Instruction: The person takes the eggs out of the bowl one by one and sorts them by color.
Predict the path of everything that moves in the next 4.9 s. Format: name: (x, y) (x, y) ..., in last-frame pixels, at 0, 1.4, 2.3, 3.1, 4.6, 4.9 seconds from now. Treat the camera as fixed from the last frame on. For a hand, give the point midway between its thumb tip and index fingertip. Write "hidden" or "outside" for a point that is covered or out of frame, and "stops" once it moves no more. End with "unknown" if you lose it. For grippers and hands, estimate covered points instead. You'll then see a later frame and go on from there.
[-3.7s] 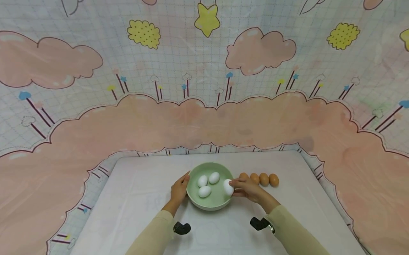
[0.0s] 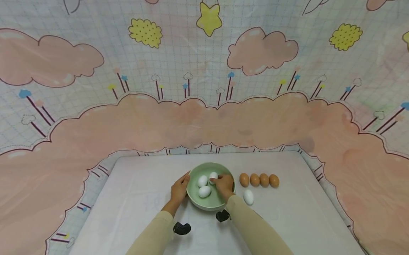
white egg: (213, 178) (242, 178) (260, 194) (260, 197) (255, 197) (255, 197)
right hand: (209, 178) (237, 178) (257, 193) (258, 191) (200, 178) (199, 180)

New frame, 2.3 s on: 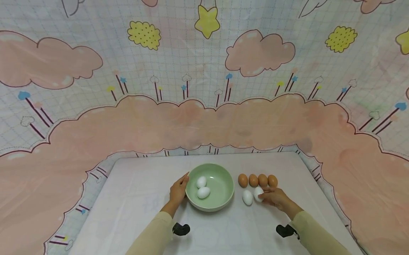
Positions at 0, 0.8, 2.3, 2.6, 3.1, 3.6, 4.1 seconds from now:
white egg: (202, 182) (202, 182) (201, 183) (201, 183) (202, 184) (208, 182) (213, 182)
right hand: (255, 194) (257, 191) (199, 179) (198, 181) (197, 182) (202, 179) (210, 180)

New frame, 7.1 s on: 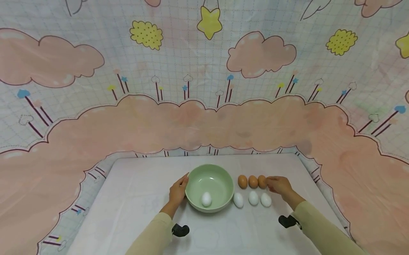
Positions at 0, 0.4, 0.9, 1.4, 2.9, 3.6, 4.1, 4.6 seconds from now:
white egg: (206, 199) (206, 199) (206, 199) (208, 201) (209, 195) (231, 187) (260, 186) (275, 193)
right hand: (261, 180) (214, 181) (204, 192) (203, 196) (205, 193) (227, 185) (256, 185) (271, 191)

